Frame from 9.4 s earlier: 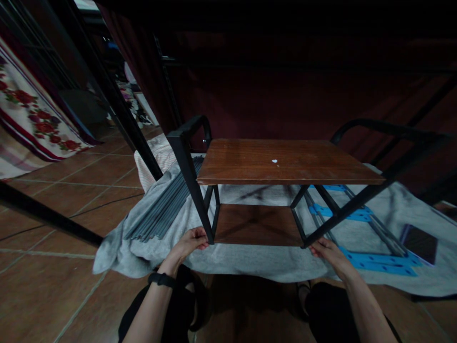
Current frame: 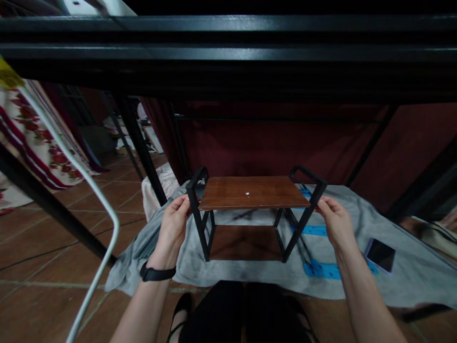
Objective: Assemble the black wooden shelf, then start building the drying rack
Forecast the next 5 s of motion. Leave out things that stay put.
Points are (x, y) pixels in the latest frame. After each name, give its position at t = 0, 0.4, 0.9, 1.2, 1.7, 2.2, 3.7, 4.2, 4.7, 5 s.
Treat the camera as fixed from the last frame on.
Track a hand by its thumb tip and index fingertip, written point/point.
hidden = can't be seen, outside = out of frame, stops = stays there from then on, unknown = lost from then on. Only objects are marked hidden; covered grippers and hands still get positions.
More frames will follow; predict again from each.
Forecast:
left hand: (194, 197)/(194, 197) (191, 206)/(193, 207) (191, 211)/(189, 208) (189, 212)/(188, 210) (191, 210)/(191, 206) stops

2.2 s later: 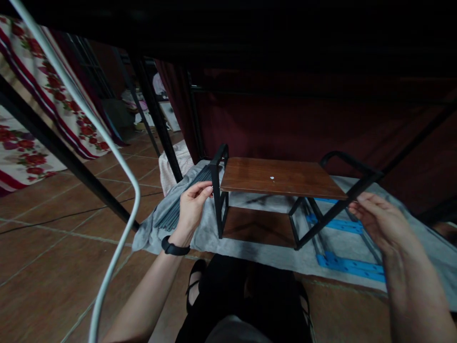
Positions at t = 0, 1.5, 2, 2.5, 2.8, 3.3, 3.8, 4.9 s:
left hand: (212, 189)/(210, 185) (213, 187)/(211, 185) (214, 189)/(209, 186) (214, 188)/(211, 187) (213, 189)/(210, 186) (219, 163)/(217, 159) (225, 156)/(224, 157) (225, 159)/(222, 159)
right hand: (356, 200)/(357, 198) (355, 197)/(355, 196) (355, 197)/(355, 197) (355, 197)/(355, 197) (354, 198)/(354, 197) (345, 180)/(345, 179) (325, 162)/(329, 166) (322, 166)/(326, 168)

